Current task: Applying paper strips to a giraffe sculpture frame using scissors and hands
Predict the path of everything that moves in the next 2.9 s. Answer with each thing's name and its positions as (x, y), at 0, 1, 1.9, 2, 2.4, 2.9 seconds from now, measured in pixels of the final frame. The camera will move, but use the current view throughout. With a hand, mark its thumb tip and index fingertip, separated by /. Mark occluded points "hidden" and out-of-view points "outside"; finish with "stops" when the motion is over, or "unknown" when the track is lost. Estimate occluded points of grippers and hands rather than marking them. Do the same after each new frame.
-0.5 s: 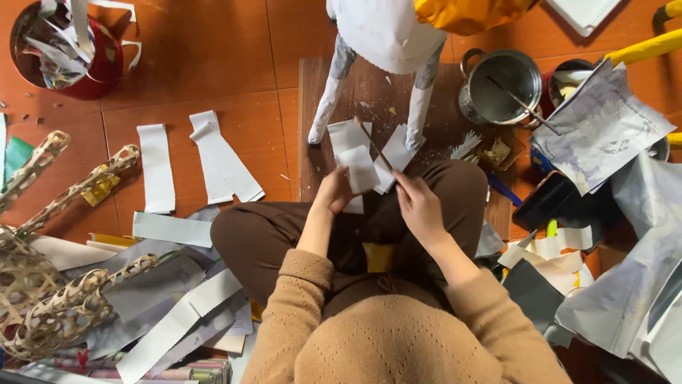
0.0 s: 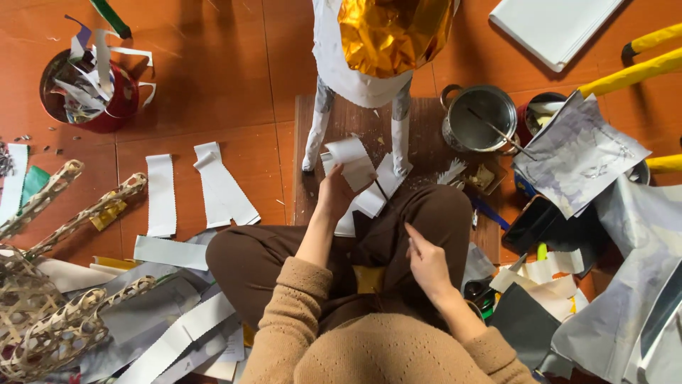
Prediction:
white paper strip: (352, 162) (354, 156) (300, 110) (303, 118) (333, 138) (298, 126)
left hand: (344, 155)/(339, 158) (345, 172)/(356, 170) (316, 113)/(308, 94) (318, 115)/(305, 96) (315, 127)/(312, 105) (305, 120)/(308, 120)
right hand: (410, 244)/(402, 226) (357, 144)/(358, 141) (301, 90)/(303, 82) (310, 96)/(312, 88) (333, 112)/(337, 104) (301, 122)/(305, 101)

